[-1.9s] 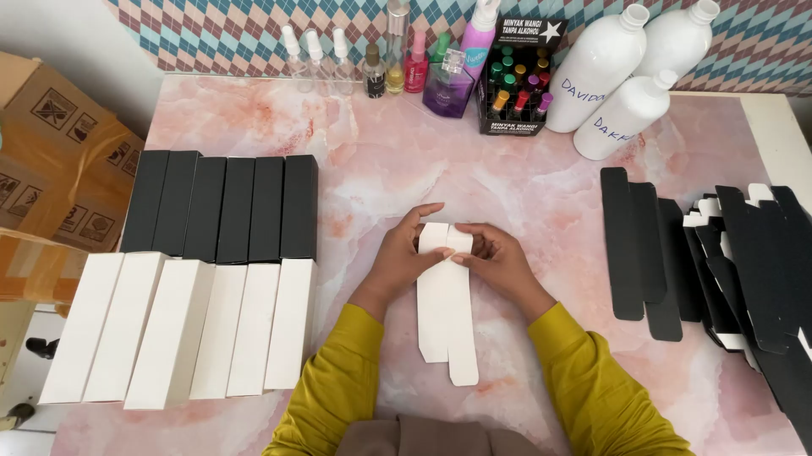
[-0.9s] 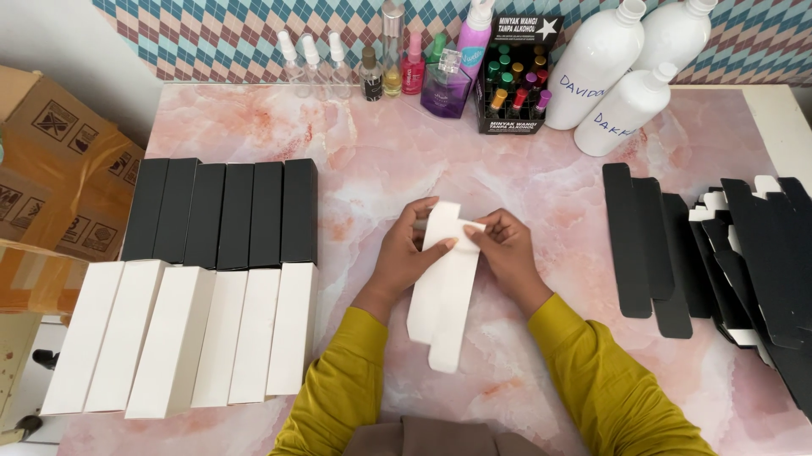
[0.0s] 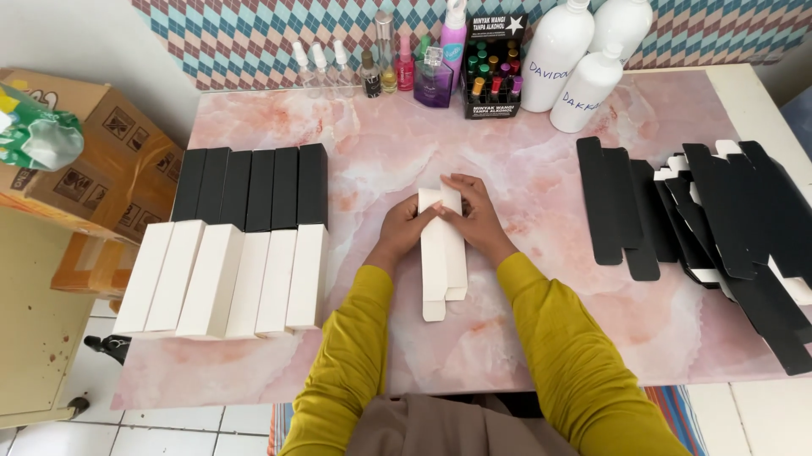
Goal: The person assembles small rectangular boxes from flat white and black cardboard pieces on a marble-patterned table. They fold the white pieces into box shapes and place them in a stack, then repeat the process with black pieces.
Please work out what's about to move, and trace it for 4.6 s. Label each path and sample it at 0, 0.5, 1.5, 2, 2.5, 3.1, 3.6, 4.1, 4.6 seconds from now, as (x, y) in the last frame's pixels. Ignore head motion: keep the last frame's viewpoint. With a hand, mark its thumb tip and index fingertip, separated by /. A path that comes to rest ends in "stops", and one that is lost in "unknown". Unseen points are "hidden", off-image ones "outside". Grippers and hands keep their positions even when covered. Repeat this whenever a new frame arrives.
white cardboard box: (443, 248) (437, 244) (435, 244) (441, 245) (435, 226) (434, 195) (445, 225) (442, 247) (440, 247)
left hand: (440, 205)/(442, 207) (430, 205)/(434, 200) (440, 206)/(432, 195) (434, 202)/(430, 194) (410, 182)/(404, 179) (404, 177)/(396, 158) (403, 170)/(406, 157) (437, 197)/(432, 182) (432, 196)/(430, 181)
right hand: (437, 207)/(443, 177) (448, 199)/(451, 185) (446, 198)/(449, 185) (452, 190)/(450, 185) (441, 207)/(448, 192) (438, 208)/(443, 184) (450, 202)/(451, 178) (446, 199)/(441, 182) (445, 204)/(448, 200)

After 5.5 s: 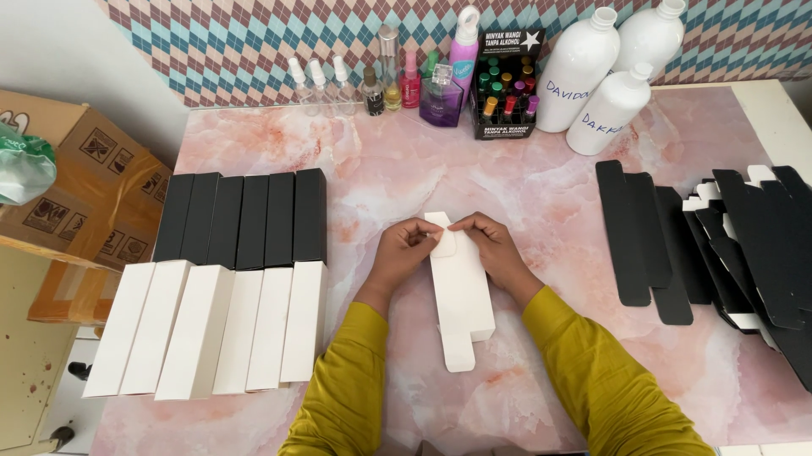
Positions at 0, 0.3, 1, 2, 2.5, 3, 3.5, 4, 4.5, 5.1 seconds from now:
white cardboard box: (461, 284) (461, 280) (460, 281) (448, 286) (443, 281) (442, 263) (454, 239) (446, 240) (438, 224) (439, 249)
right hand: (466, 231)/(450, 229) (446, 256)/(444, 229) (445, 244)/(449, 219) (447, 243)/(451, 226) (455, 233)/(460, 223) (473, 218)/(479, 211) (469, 223)/(467, 205) (451, 232)/(465, 212) (442, 241)/(448, 229) (457, 230)/(458, 239)

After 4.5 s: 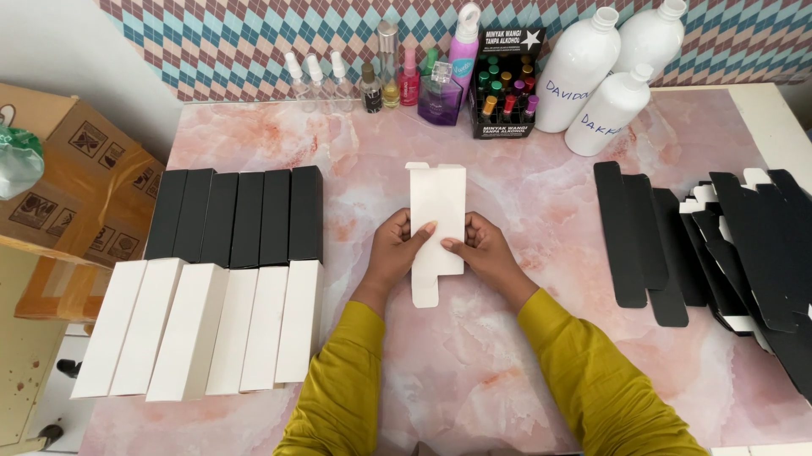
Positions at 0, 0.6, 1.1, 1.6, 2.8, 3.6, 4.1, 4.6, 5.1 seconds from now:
white cardboard box: (438, 223) (439, 248) (442, 255) (450, 249) (501, 231) (461, 232) (431, 233) (461, 240) (466, 243)
left hand: (433, 225)/(430, 224) (441, 234)/(437, 227) (426, 218)/(436, 218) (443, 236)/(441, 215) (426, 218)/(424, 210) (440, 239)/(436, 210) (445, 259)/(406, 191) (463, 268)/(444, 228) (468, 272)/(454, 221)
right hand: (442, 240)/(448, 228) (456, 229)/(458, 239) (462, 231)/(446, 214) (459, 229)/(460, 204) (477, 226)/(521, 206) (439, 252)/(478, 220) (446, 267)/(439, 218) (465, 257)/(485, 214) (462, 260)/(468, 231)

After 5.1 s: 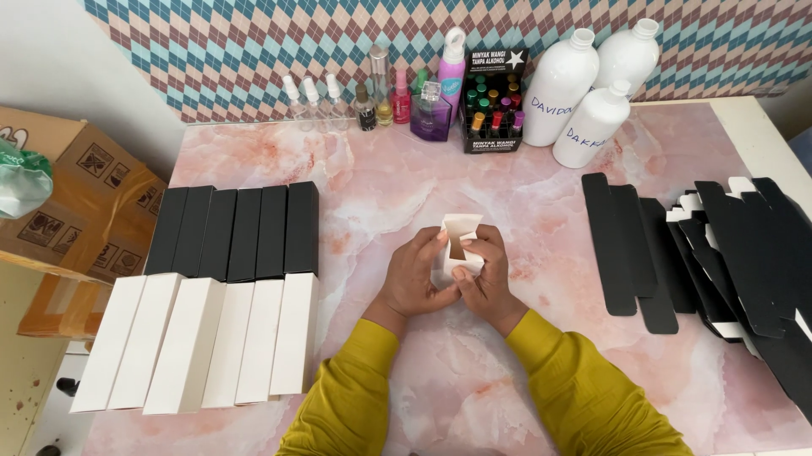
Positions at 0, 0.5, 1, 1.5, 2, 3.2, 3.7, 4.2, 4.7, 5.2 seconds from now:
white cardboard box: (461, 252) (459, 258) (456, 258) (456, 258) (456, 257) (456, 254) (455, 252) (466, 239) (430, 219) (424, 243)
left hand: (464, 281)/(449, 231) (466, 276)/(459, 242) (455, 273)/(450, 234) (460, 274)/(442, 230) (461, 275)/(446, 239) (463, 273)/(448, 251) (460, 272)/(450, 251) (466, 272)/(445, 223) (402, 219)/(360, 194) (408, 222)/(359, 194)
right hand: (457, 269)/(462, 241) (454, 270)/(464, 249) (440, 271)/(491, 222) (462, 259)/(465, 245) (459, 258)/(458, 252) (471, 258)/(462, 252) (446, 266)/(457, 253) (474, 247)/(492, 233) (459, 234)/(476, 216) (435, 269)/(443, 231)

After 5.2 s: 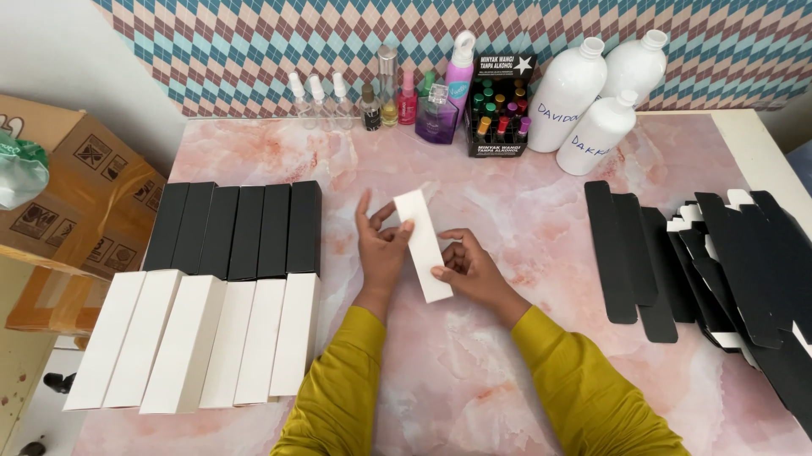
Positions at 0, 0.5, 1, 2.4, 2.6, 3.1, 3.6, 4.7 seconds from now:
white cardboard box: (424, 246) (450, 262) (452, 257) (456, 256) (453, 254) (453, 249) (454, 246) (449, 251)
left hand: (408, 224)/(359, 195) (437, 254)/(413, 202) (455, 279)/(421, 233) (443, 272)/(445, 236) (443, 271)/(432, 235) (446, 268)/(439, 243) (446, 265)/(443, 250) (436, 236)/(442, 213)
right hand: (434, 272)/(443, 234) (448, 267)/(490, 206) (445, 279)/(484, 232) (447, 271)/(486, 233) (450, 270)/(456, 250) (468, 254)/(462, 246) (463, 266)/(459, 251) (454, 249)/(488, 203)

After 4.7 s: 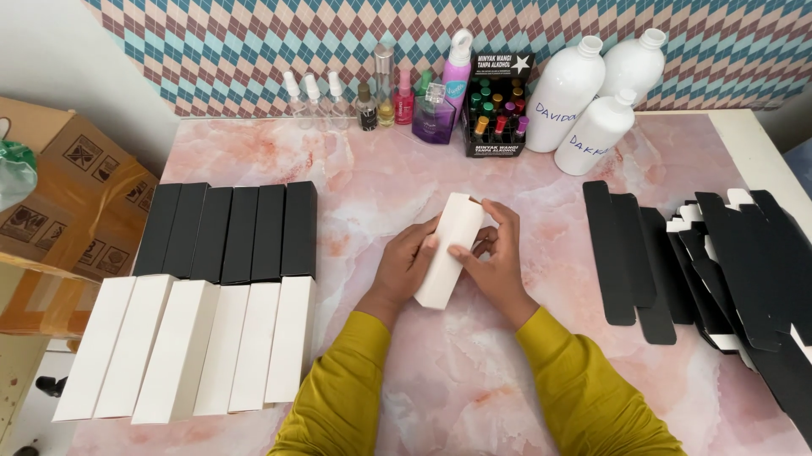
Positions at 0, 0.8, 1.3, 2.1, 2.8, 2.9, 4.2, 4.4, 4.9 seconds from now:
white cardboard box: (448, 251) (458, 287) (452, 272) (448, 270) (452, 264) stops
left hand: (434, 236)/(441, 212) (454, 277)/(452, 223) (462, 294)/(439, 214) (454, 340)/(448, 244) (455, 327)/(433, 239) (456, 327)/(433, 238) (456, 323)/(438, 233) (457, 324)/(449, 238) (461, 323)/(441, 248)
right hand: (453, 249)/(488, 201) (449, 249)/(457, 228) (448, 250)/(463, 213) (447, 252)/(461, 208) (453, 315)/(450, 214) (449, 309)/(453, 211) (442, 281)/(453, 206) (463, 221)/(466, 203) (438, 272)/(450, 203)

